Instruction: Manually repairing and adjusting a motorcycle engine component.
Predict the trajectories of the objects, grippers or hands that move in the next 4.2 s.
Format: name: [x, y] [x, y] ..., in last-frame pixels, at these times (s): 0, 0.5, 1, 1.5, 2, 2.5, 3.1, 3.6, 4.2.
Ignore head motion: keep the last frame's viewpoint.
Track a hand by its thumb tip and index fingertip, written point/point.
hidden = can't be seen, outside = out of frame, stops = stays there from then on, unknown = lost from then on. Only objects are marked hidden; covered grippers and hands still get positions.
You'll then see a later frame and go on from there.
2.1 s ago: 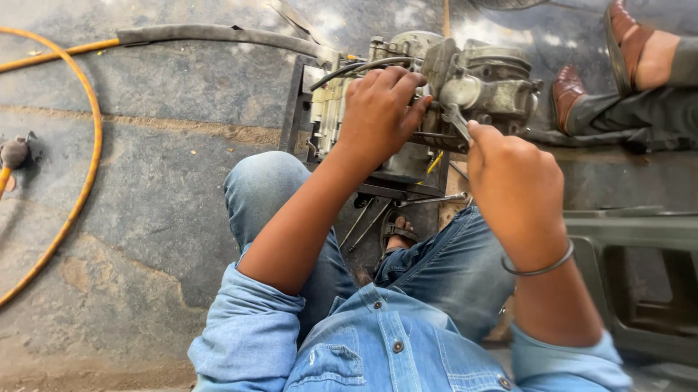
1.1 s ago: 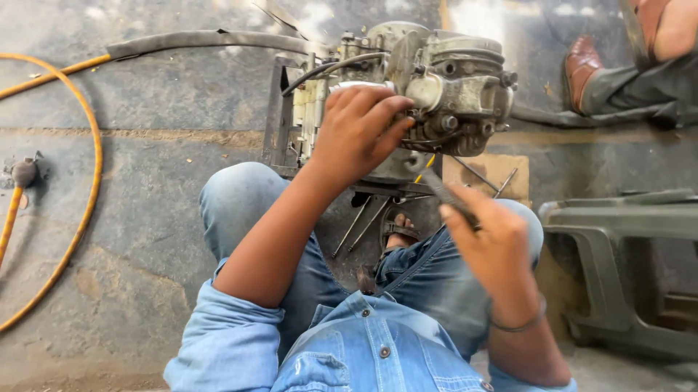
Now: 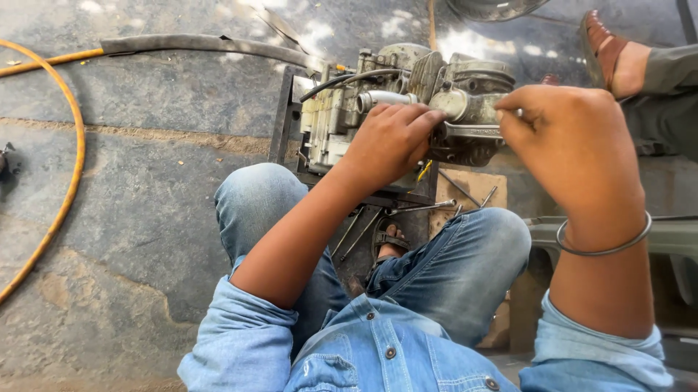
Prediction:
silver open-ended wrench: [482, 131] [484, 122] [473, 130] [471, 144] [460, 150] [461, 154] [460, 155] stops
left hand: [429, 137]/[441, 113] [444, 138]/[445, 110] [431, 137]/[445, 110] [441, 136]/[445, 113] [433, 126]/[434, 117] [432, 126]/[428, 120] stops
right hand: [505, 110]/[506, 100] [494, 93]/[502, 80] [532, 107]/[495, 142] [519, 148]/[503, 178] [499, 169]/[487, 194] [501, 176]/[486, 198] [505, 185]/[485, 201] [500, 186]/[480, 201] [492, 194]/[473, 207]

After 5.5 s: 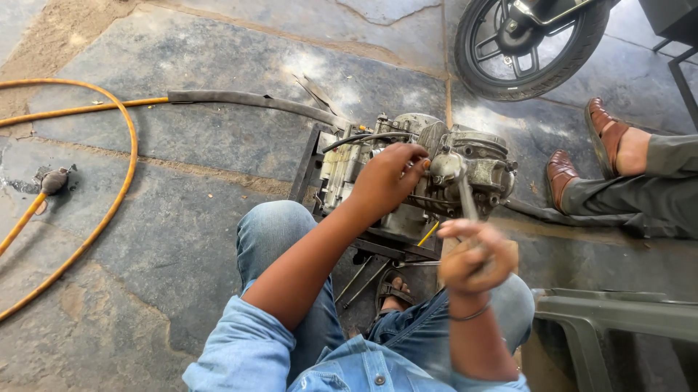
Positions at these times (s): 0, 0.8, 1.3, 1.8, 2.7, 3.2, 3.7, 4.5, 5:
silver open-ended wrench: [468, 205] [492, 139] [500, 142] [495, 143] [497, 143] [495, 140] [495, 143] [463, 164] [469, 163]
left hand: [428, 165]/[426, 154] [440, 154]/[424, 153] [437, 157]/[431, 154] [437, 158]/[434, 149] [439, 156]/[433, 151] [439, 156]/[433, 146] [435, 159]/[432, 146] [432, 152]/[435, 143] [435, 152]/[438, 143]
right hand: [479, 246]/[485, 227] [556, 108]/[537, 111] [557, 114]/[542, 114] [551, 116]/[536, 116] [551, 116]/[536, 118] [548, 112]/[532, 114] [540, 116]/[531, 110] [491, 160]/[484, 156] [509, 160]/[504, 152]

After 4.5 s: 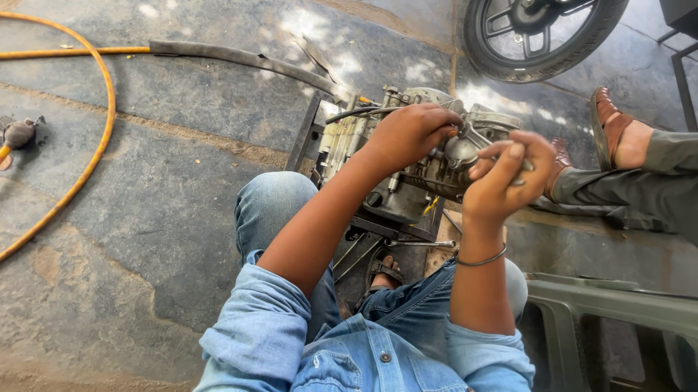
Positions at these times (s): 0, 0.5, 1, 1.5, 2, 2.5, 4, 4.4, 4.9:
silver open-ended wrench: [490, 145] [496, 144] [488, 148] [492, 150] [402, 183] [460, 217] [523, 96] stops
left hand: [453, 131]/[457, 121] [456, 131]/[460, 121] [455, 133]/[460, 123] [457, 132]/[461, 123] [458, 128]/[454, 124] [467, 135]/[458, 125] [459, 138]/[468, 127] stops
right hand: [521, 143]/[513, 138] [541, 144]/[536, 136] [524, 154]/[520, 144] [533, 156]/[528, 148] [377, 200]/[377, 198] [425, 236]/[433, 235] [499, 116]/[498, 108] [501, 118]/[502, 113] [500, 114]/[502, 114]

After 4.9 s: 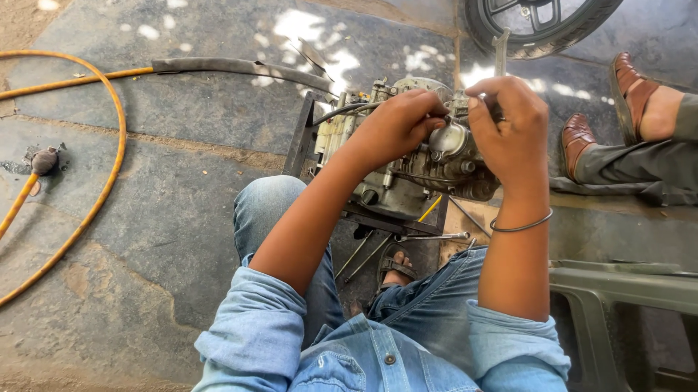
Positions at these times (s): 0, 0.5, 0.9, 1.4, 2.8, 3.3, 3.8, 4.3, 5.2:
silver open-ended wrench: [499, 74] [497, 78] [496, 78] [494, 78] [490, 80] stops
left hand: [441, 123]/[440, 112] [444, 129]/[456, 113] [438, 127]/[447, 115] [439, 127]/[443, 116] [442, 131]/[439, 113] [441, 128]/[442, 115] [442, 129]/[435, 114] [431, 131]/[449, 113] [444, 127]/[436, 118]

